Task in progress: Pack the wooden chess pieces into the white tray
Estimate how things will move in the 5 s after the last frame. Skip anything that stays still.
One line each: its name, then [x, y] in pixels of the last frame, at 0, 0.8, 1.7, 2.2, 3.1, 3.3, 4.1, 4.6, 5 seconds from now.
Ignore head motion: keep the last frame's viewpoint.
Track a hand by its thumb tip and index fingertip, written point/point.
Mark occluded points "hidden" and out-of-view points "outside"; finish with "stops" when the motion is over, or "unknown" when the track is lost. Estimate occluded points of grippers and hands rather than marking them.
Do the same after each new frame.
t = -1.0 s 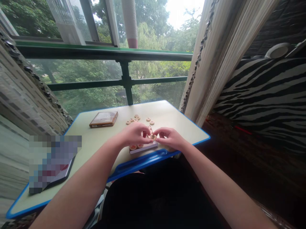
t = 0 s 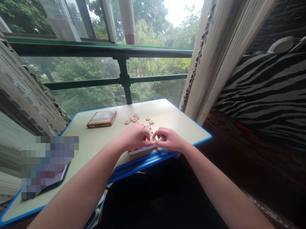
left hand: [153, 143]/[148, 143] [153, 143]/[146, 146] [150, 141]/[144, 145] [148, 142]/[144, 147] [148, 140]/[144, 145] [145, 137]/[144, 142] [142, 129]/[147, 129] stops
right hand: [157, 142]/[153, 139] [155, 142]/[153, 140] [155, 141]/[152, 141] [156, 143]/[152, 142] [157, 140]/[153, 141] [157, 140]/[153, 141] [156, 127]/[150, 126] stops

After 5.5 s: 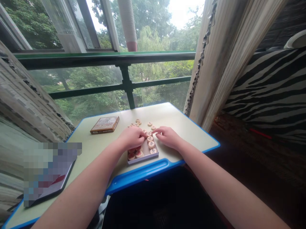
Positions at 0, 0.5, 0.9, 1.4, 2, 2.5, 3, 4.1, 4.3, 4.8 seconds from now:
round wooden chess piece with black character: hidden hidden hidden hidden hidden [148, 123] [144, 121] [146, 122] [140, 121] [136, 120]
left hand: [142, 138]/[147, 138] [143, 137]/[146, 137] [135, 125]/[138, 125] [128, 126]/[134, 122] [130, 125]/[135, 123] [130, 125]/[135, 122] [130, 121]/[132, 120] [131, 123]/[133, 123] [137, 124]/[137, 120] [136, 122]/[136, 120]
right hand: [158, 134]/[151, 133] [158, 134]/[151, 133] [157, 127]/[152, 127] [146, 121]/[144, 121] [143, 119]/[141, 122] [148, 123]/[145, 122] [145, 124]/[142, 118] [145, 124]/[143, 122] [141, 123]/[139, 119] [146, 120]/[143, 119]

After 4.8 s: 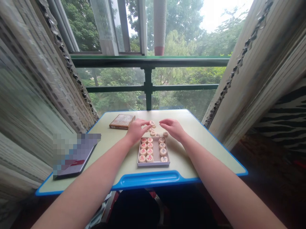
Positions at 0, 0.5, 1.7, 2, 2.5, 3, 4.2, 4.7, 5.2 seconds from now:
round wooden chess piece with black character: [152, 123] [150, 125] [165, 133] [169, 148] [166, 156] [165, 160] stops
left hand: [152, 126]/[152, 123] [151, 127]/[149, 125] [163, 137]/[164, 131] [168, 155]/[168, 147] [166, 161]/[163, 156] [166, 163]/[162, 160] [165, 163]/[164, 164] [165, 162]/[163, 158] [164, 161]/[162, 160]
right hand: [162, 126]/[159, 124] [166, 131]/[162, 129] [168, 137]/[165, 132] [175, 156]/[170, 148] [170, 163]/[168, 156] [167, 165]/[167, 157] [169, 160]/[165, 158] stops

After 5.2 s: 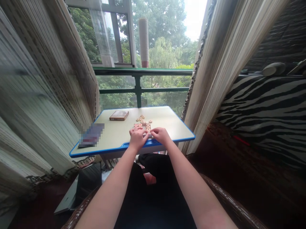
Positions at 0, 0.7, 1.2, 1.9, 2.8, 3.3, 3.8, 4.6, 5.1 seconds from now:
left hand: [149, 133]/[148, 133] [148, 132]/[148, 131] [139, 114]/[139, 114] [138, 114]/[138, 115] [141, 116]/[142, 120] [141, 114]/[139, 121] [142, 116]/[142, 116] [142, 120]/[143, 120] [144, 121]/[144, 121]
right hand: [152, 132]/[149, 132] [153, 130]/[151, 130] [155, 120]/[153, 120] [147, 116]/[144, 117] [146, 118]/[143, 118] [146, 118]/[143, 117] [144, 116]/[143, 114] [146, 121]/[145, 121] [145, 121]/[144, 121]

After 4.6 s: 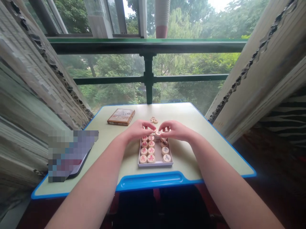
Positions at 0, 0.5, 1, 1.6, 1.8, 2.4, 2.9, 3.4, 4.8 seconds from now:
round wooden chess piece with black character: [158, 132] [158, 134] [157, 136] [157, 137] [157, 137] [157, 138] [157, 139] [157, 140] hidden
left hand: [154, 132]/[156, 131] [157, 135]/[156, 133] [157, 137]/[156, 134] [158, 139]/[156, 136] [158, 139]/[156, 136] [157, 139]/[156, 136] [155, 136]/[156, 135] [153, 134]/[155, 135] [150, 133]/[153, 134]
right hand: [160, 135]/[159, 132] [160, 135]/[157, 133] [159, 138]/[158, 135] [159, 138]/[157, 136] [159, 139]/[157, 136] [159, 139]/[157, 136] [160, 139]/[157, 138] [160, 139]/[157, 143] [160, 143]/[156, 146]

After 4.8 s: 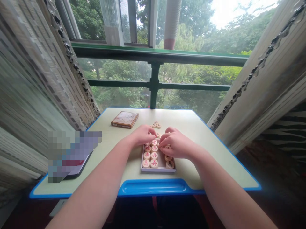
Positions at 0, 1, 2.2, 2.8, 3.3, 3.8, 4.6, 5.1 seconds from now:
round wooden chess piece with black character: hidden hidden [150, 127] [150, 127] [153, 125] [153, 122] [170, 125] [167, 127]
left hand: [154, 137]/[156, 138] [153, 137]/[155, 139] [146, 126]/[151, 124] [147, 124]/[151, 121] [153, 124]/[154, 124] [154, 123]/[154, 120] [168, 129]/[167, 124] [165, 130]/[166, 125]
right hand: [163, 148]/[159, 151] [163, 146]/[161, 150] [170, 128]/[163, 126] [169, 129]/[162, 128] [169, 128]/[163, 128] [171, 125]/[167, 126] [170, 124]/[168, 122] [169, 125]/[167, 124]

